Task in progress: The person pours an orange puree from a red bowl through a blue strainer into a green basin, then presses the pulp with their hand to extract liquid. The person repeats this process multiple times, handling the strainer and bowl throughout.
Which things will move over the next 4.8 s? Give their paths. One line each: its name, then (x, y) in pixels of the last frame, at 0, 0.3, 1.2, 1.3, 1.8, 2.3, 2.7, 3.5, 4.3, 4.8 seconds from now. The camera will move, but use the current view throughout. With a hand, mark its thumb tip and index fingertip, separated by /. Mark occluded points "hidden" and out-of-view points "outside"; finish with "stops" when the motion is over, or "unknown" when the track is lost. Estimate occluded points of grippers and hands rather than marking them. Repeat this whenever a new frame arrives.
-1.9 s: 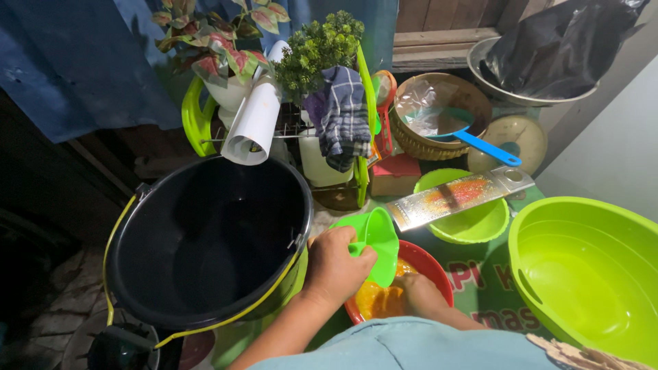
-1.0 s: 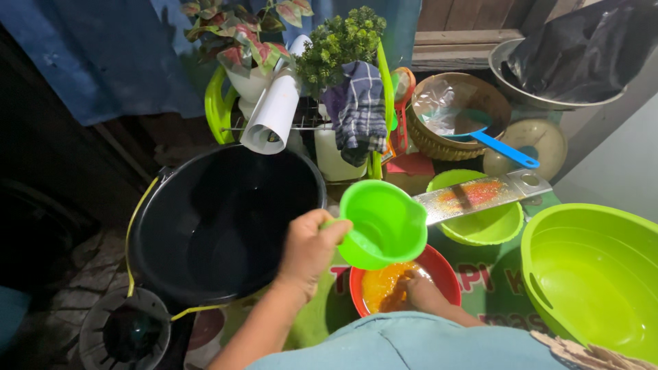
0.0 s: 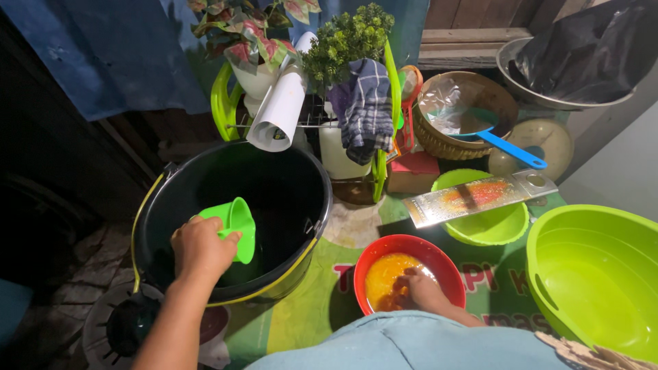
green plastic water scoop: (231, 228) (234, 235) (263, 244) (262, 239) (254, 209) (302, 189) (357, 204) (378, 265) (387, 256) (394, 250)
left hand: (238, 234)/(221, 228) (244, 244)/(229, 232) (237, 233)/(236, 237) (234, 231)/(234, 233) (216, 204)/(214, 206) (253, 182)/(251, 186) (307, 192)/(299, 197) (359, 246)/(342, 254) (380, 244)/(364, 240) (390, 247)/(380, 243)
right hand: (410, 279)/(401, 270) (411, 280)/(403, 269) (409, 279)/(402, 272) (407, 278)/(400, 272) (401, 301)/(398, 289) (401, 302)/(398, 289) (403, 298)/(403, 290) (413, 284)/(409, 275) (386, 273)/(382, 266) (391, 267)/(386, 261)

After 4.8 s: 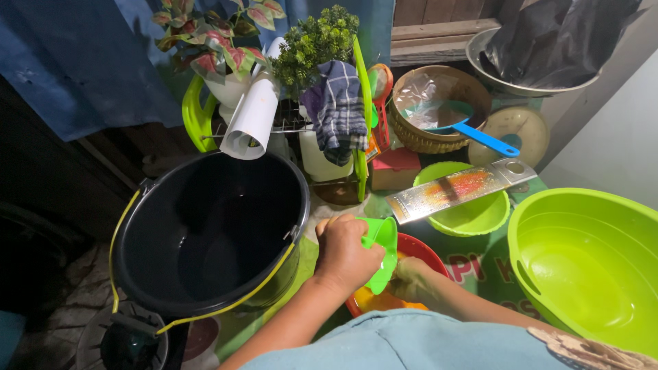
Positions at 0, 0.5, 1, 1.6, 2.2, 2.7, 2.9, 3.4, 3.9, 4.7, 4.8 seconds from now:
green plastic water scoop: (379, 250) (382, 235) (388, 225) (381, 221) (349, 183) (233, 209) (216, 225) (231, 243) (244, 243) (287, 171) (311, 177)
left hand: (375, 247)/(365, 243) (382, 254)/(378, 247) (385, 257)/(385, 252) (384, 254)/(383, 247) (304, 185)/(299, 195) (220, 209)/(207, 226) (225, 231)/(209, 232) (239, 248)/(228, 246) (219, 233)/(217, 234) (236, 170)/(234, 167) (258, 173)/(257, 171)
right hand: (383, 265)/(378, 259) (381, 263)/(374, 259) (387, 266)/(384, 266) (386, 272)/(385, 253) (388, 273)/(387, 262) (387, 271)/(388, 263) (388, 272)/(389, 264) stops

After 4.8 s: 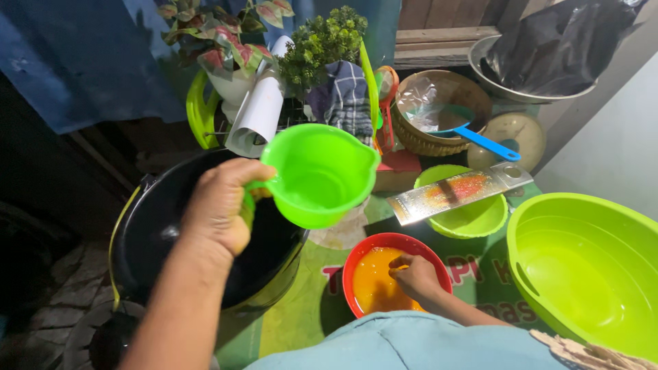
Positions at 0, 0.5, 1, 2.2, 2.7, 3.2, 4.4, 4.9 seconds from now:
green plastic water scoop: (319, 176) (377, 246) (368, 262) (370, 257) (378, 254) (389, 235) (384, 226) (252, 193)
left hand: (266, 171)/(265, 168) (351, 234)/(336, 243) (354, 247)/(339, 255) (365, 249)/(348, 249) (376, 255)/(369, 253) (389, 262)/(386, 257) (375, 227)/(358, 226) (238, 196)/(222, 203)
right hand: (393, 272)/(393, 266) (395, 260)/(396, 261) (404, 268)/(395, 261) (391, 269)/(386, 260) (393, 262)/(384, 259) (375, 261)/(365, 260) (382, 255)/(381, 263) (391, 264)/(384, 263)

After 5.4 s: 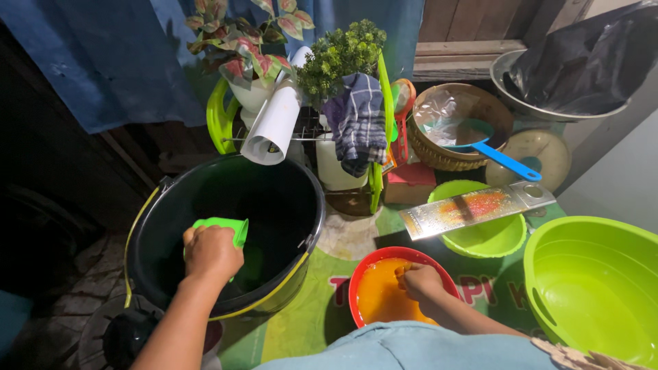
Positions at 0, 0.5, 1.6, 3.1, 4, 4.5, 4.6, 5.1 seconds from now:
green plastic water scoop: (226, 233) (247, 251) (365, 197) (389, 255) (399, 225) (256, 173) (248, 191) (275, 199)
left hand: (236, 246)/(231, 243) (232, 237)/(229, 243) (325, 185)/(312, 195) (393, 266)/(384, 260) (400, 263)/(396, 257) (243, 180)/(251, 193) (249, 189)/(255, 194) (312, 198)/(310, 204)

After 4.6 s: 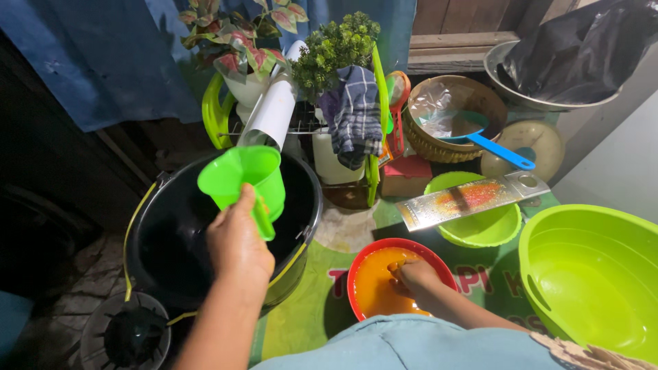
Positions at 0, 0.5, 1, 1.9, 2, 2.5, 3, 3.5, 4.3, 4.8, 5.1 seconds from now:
green plastic water scoop: (245, 185) (273, 193) (276, 208) (277, 210) (275, 209) (322, 206) stops
blue-handled strainer: (458, 126) (458, 126) (458, 126) (458, 126) (458, 126) (458, 126) (458, 126) (458, 126) (450, 134) (446, 114) (495, 92)
left hand: (246, 183)/(252, 187) (309, 192)/(307, 198) (317, 205)/(324, 210) (355, 227)/(328, 202) (359, 228)/(332, 204) (432, 208)/(439, 217) (479, 188)/(467, 184) (469, 178)/(447, 172) (430, 155)/(435, 154) (419, 159)/(431, 154) (432, 141)/(451, 160)
right hand: (396, 271)/(389, 270) (399, 270)/(391, 269) (397, 274)/(391, 273) (396, 289)/(392, 281) (395, 287)/(392, 280) (384, 289)/(382, 279) (422, 268)/(413, 249) (505, 214)/(514, 176) (508, 205)/(514, 175) (511, 200)/(511, 174) (508, 199)/(509, 175)

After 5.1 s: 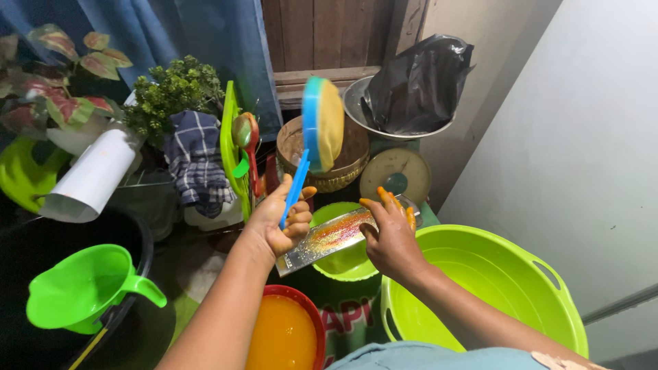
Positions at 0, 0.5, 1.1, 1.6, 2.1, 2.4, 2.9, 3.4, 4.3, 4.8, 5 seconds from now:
blue-handled strainer: (322, 124) (333, 140) (442, 196) (460, 232) (506, 223) (498, 220) (489, 244) (468, 259) (454, 277) (458, 280) (452, 292)
large lime-green basin: (479, 298) (479, 298) (479, 298) (479, 298) (479, 298) (498, 290) (480, 308) (445, 324) (483, 336) stops
left hand: (287, 174)/(310, 191) (323, 204)/(321, 223) (424, 281)/(418, 291) (443, 324)/(436, 328) (461, 314)/(454, 316) (416, 303)/(409, 308) (392, 314)/(393, 307) (345, 323)/(347, 317) (401, 298)/(373, 269) (386, 298)/(370, 286) (323, 310)/(315, 306)
right hand: (363, 226)/(363, 201) (366, 223)/(364, 218) (405, 238)/(398, 242) (442, 285)/(437, 277) (483, 251)/(464, 263) (478, 261)/(462, 269) (489, 296)/(474, 302) (484, 313)/(471, 318) (491, 347)/(477, 341) (498, 361)/(491, 348) (498, 366)/(489, 353)

